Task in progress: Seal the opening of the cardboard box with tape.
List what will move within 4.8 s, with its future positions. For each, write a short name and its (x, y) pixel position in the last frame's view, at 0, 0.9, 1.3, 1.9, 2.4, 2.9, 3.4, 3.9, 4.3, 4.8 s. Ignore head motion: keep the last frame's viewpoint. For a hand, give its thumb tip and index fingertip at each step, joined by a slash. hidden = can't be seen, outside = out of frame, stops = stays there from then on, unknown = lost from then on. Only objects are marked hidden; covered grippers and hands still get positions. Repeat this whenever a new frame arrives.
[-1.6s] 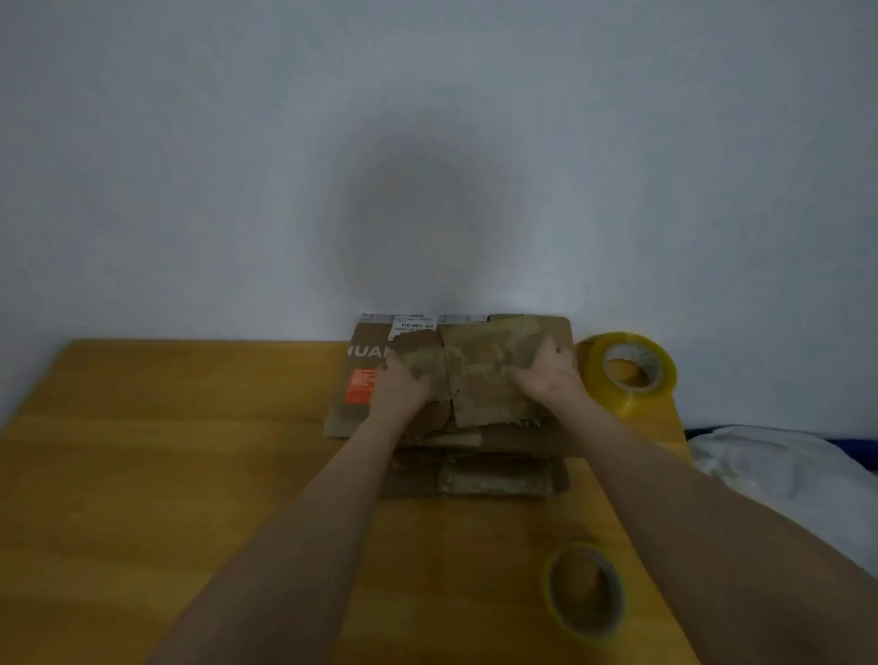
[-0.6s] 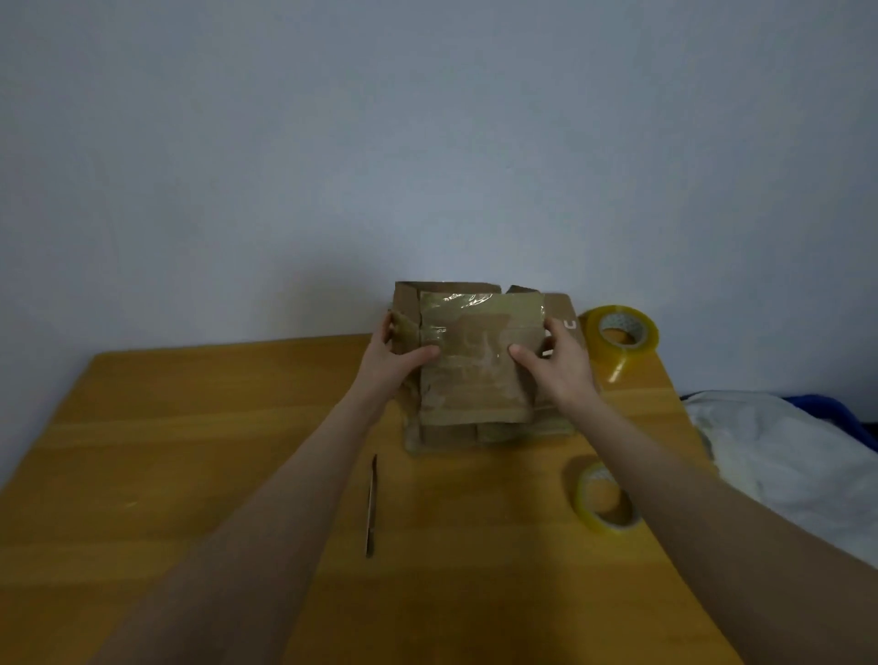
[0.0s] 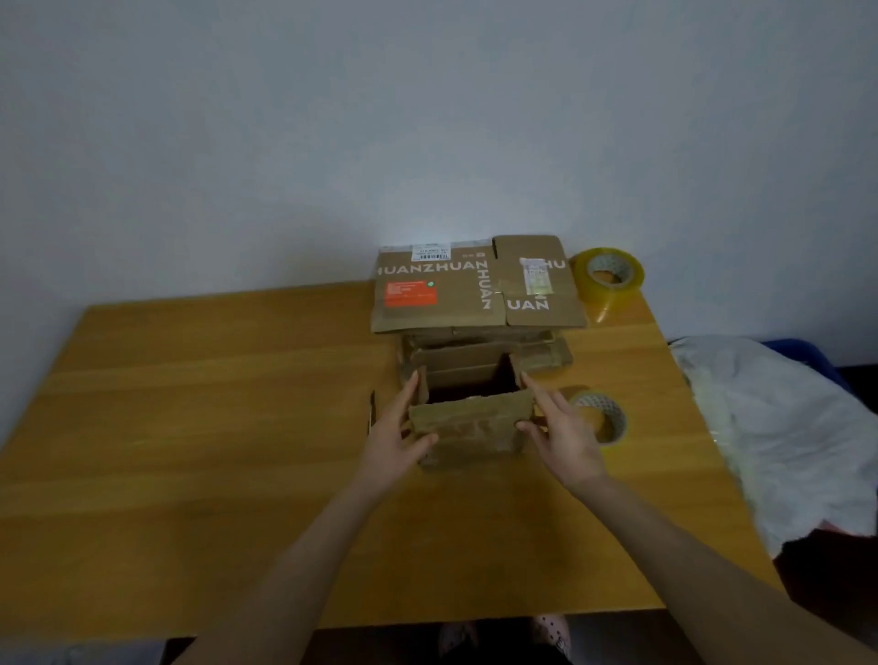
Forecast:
small brown cardboard box: (472, 415) (485, 426) (485, 420) (483, 429) (469, 437) (497, 424) (498, 426) (501, 427) (499, 432) (480, 441)
thin yellow tape roll: (597, 418) (597, 418) (597, 418) (597, 418) (597, 418) (597, 418) (597, 418) (591, 413) (545, 370) (507, 406)
left hand: (438, 434)/(416, 371) (446, 425)/(426, 353) (451, 429)/(441, 380) (448, 459)/(453, 411) (437, 447)/(448, 393) (460, 432)/(472, 386) (462, 434)/(472, 391) (462, 437)/(470, 396) (461, 442)/(467, 404) (454, 407)/(445, 376)
right hand: (521, 419)/(524, 368) (508, 410)/(531, 356) (504, 417)/(507, 376) (501, 445)/(498, 392) (481, 455)/(479, 405) (520, 427)/(518, 385) (516, 424)/(517, 396) (590, 427)/(579, 418) (560, 357)/(552, 357) (491, 437)/(489, 411)

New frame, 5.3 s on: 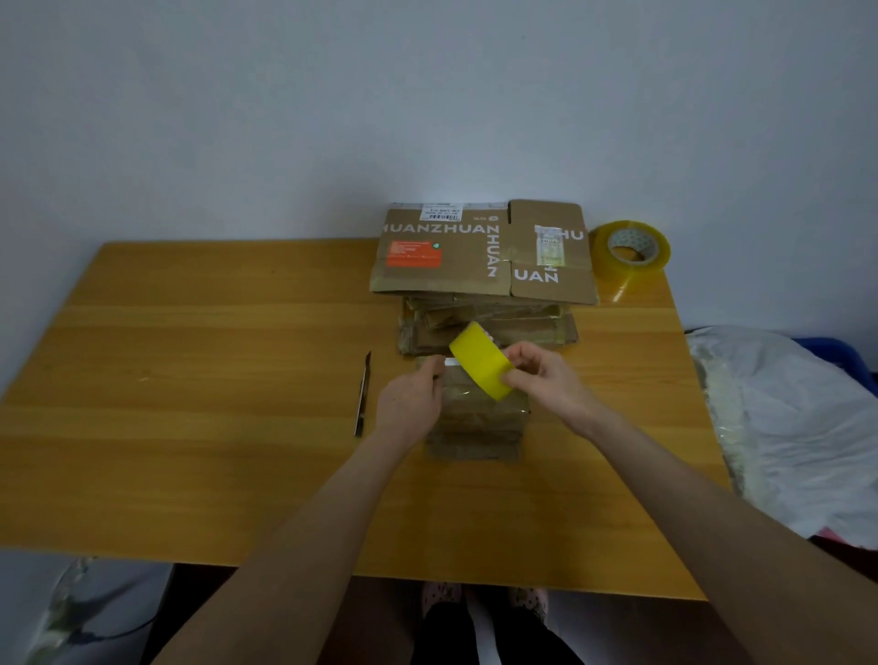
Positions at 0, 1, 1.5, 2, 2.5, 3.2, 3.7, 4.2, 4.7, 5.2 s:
small brown cardboard box: (476, 409) (476, 427) (476, 427) (460, 434) (454, 430) (451, 410) stops
thin yellow tape roll: (483, 361) (501, 362) (486, 363) (484, 389) (491, 383) (467, 372) (456, 366) (481, 378) (468, 373) (467, 374)
left hand: (437, 373)/(443, 356) (462, 366)/(464, 368) (443, 355)/(444, 355) (445, 413)/(445, 398) (435, 404)/(432, 381) (414, 377)/(422, 361) (420, 353)/(423, 367) (381, 361)/(385, 374) (394, 375)/(396, 381) (439, 401)/(448, 361)
right hand: (497, 376)/(495, 372) (489, 380)/(486, 358) (465, 357)/(473, 340) (473, 366)/(479, 366) (497, 346)/(502, 370) (460, 347)/(464, 361) (445, 392)/(463, 350) (458, 364)/(460, 331) (445, 370)/(445, 344) (437, 376)/(453, 335)

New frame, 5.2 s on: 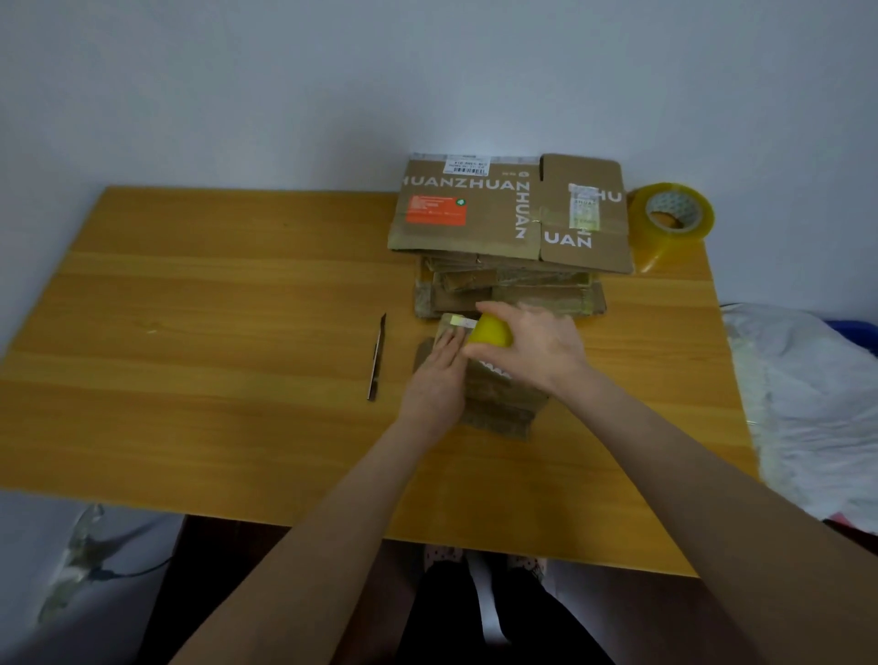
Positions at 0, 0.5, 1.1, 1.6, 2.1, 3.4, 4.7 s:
small brown cardboard box: (480, 378) (500, 380) (521, 385) (524, 378) (502, 360) (468, 355) (460, 336)
thin yellow tape roll: (494, 341) (533, 344) (589, 372) (598, 382) (566, 372) (537, 365) (549, 370)
slim metal utility knife: (377, 358) (377, 358) (377, 358) (377, 358) (377, 358) (377, 358) (510, 318)
left hand: (459, 368)/(470, 327) (458, 374)/(464, 323) (454, 384)/(483, 325) (461, 388)/(488, 325) (512, 388)/(499, 325) (486, 367)/(465, 324) (497, 324)/(491, 330)
right hand: (461, 342)/(478, 299) (509, 322)/(527, 322) (556, 332)/(570, 333) (570, 353)/(583, 366) (548, 344)/(555, 351) (526, 346)/(540, 354) (533, 354)/(536, 344)

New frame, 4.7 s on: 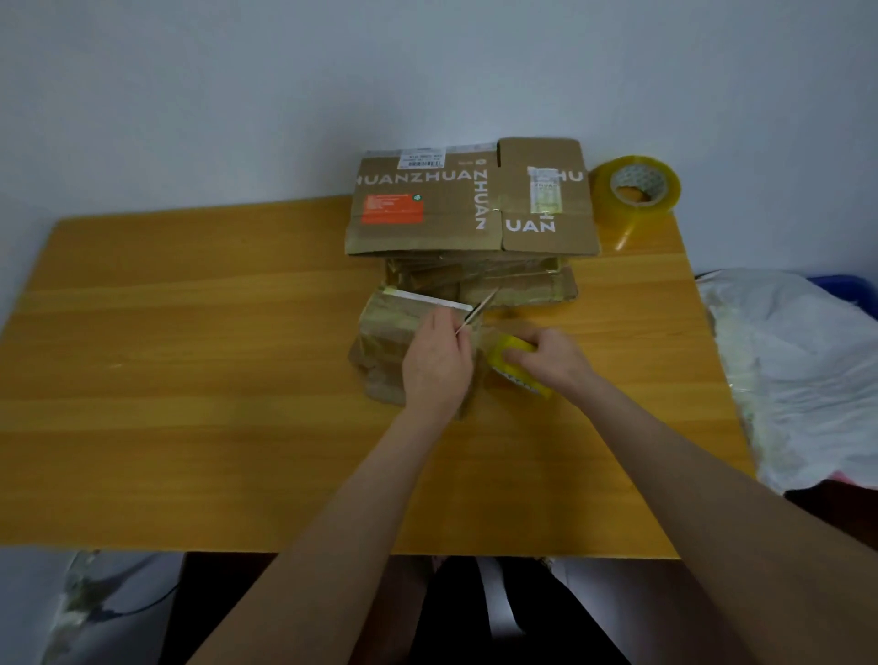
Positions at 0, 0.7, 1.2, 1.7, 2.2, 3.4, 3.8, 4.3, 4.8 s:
small brown cardboard box: (409, 343) (415, 352) (427, 351) (430, 349) (435, 346) (428, 352) (433, 357) (431, 358) (444, 357)
thin yellow tape roll: (521, 363) (532, 365) (530, 367) (530, 370) (529, 368) (508, 351) (509, 346) (501, 347) (542, 344)
slim metal utility knife: (472, 315) (457, 345) (477, 358) (474, 358) (485, 364) (499, 428) stops
left hand: (459, 322)/(455, 329) (452, 355)/(441, 334) (473, 372)/(466, 378) (466, 374)/(468, 358) (477, 370)/(477, 362) (418, 324)/(377, 293) (396, 334)/(373, 341) (373, 335)/(362, 313) (459, 343)/(424, 306)
right hand: (503, 349)/(507, 338) (513, 347)/(515, 337) (519, 342)/(516, 342) (523, 343)/(519, 345) (523, 338)/(519, 340) (515, 320)/(517, 310) (509, 319)/(515, 313) (500, 318)/(506, 314) (543, 318)/(548, 309)

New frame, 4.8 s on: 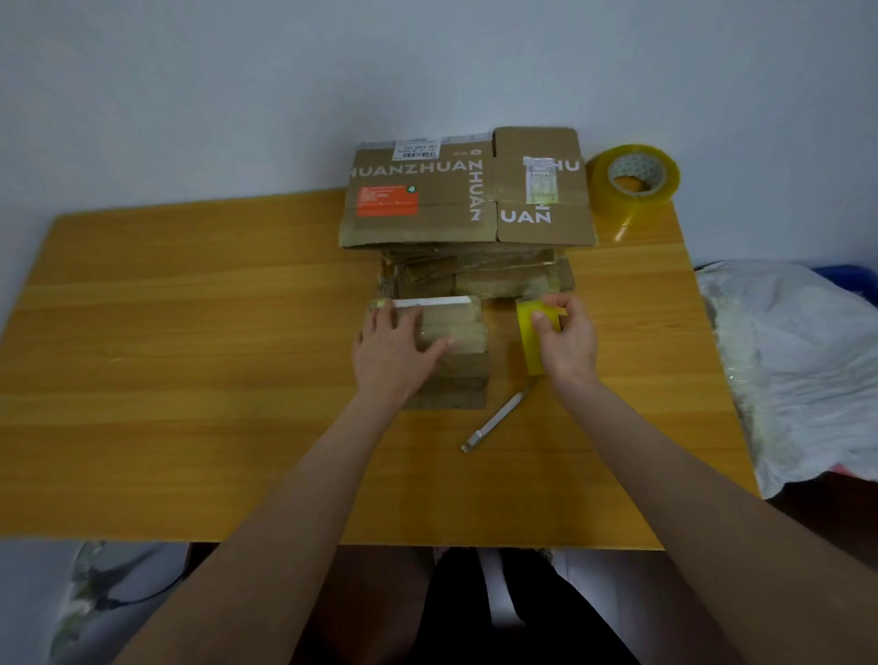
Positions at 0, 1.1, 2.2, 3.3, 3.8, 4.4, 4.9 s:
small brown cardboard box: (439, 350) (365, 349) (314, 330) (312, 326) stops
thin yellow tape roll: (538, 336) (427, 376) (349, 363) (327, 373) (359, 379) (352, 357) (350, 355)
left hand: (453, 336)/(419, 299) (412, 397)/(357, 334) (332, 375)/(329, 335) (298, 343)/(297, 347) (280, 366)/(273, 365) (285, 353)/(282, 351) (298, 354)/(273, 319)
right hand: (538, 310)/(544, 301) (432, 355)/(426, 337) (385, 342)/(374, 329) (359, 365)/(378, 375) (371, 362)/(391, 354) (360, 341)/(373, 327) (355, 343)/(372, 329)

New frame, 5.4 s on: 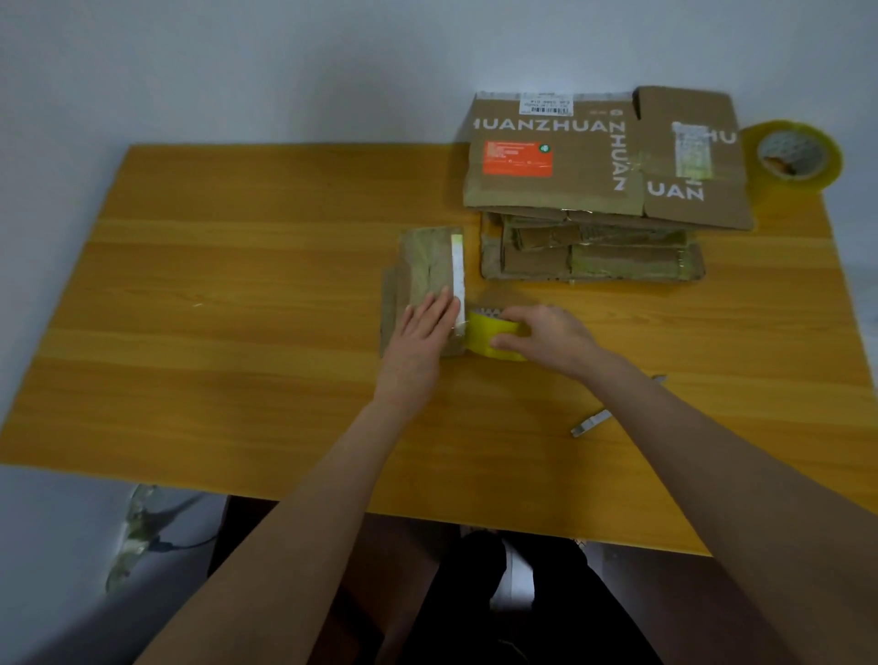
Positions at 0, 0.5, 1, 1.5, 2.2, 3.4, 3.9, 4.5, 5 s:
thin yellow tape roll: (498, 335) (513, 329) (519, 331) (516, 356) (516, 356) (521, 333) (512, 322) (521, 333) (510, 335)
slim metal utility knife: (615, 409) (615, 409) (615, 409) (615, 409) (588, 358) (448, 300) (446, 299) (437, 297) (468, 330)
left hand: (424, 345)/(448, 296) (412, 347)/(453, 298) (426, 336)/(467, 299) (432, 322)/(471, 291) (448, 321)/(460, 307) (435, 318)/(435, 318) (430, 318)/(431, 319) (425, 313)/(425, 313) (457, 342)/(450, 333)
right hand: (486, 337)/(497, 312) (494, 317)/(509, 304) (501, 319)/(508, 306) (574, 359)/(590, 388) (582, 370)/(586, 372) (503, 315)/(525, 304) (493, 315)/(501, 306) (507, 314)/(503, 303) (500, 306)/(503, 312)

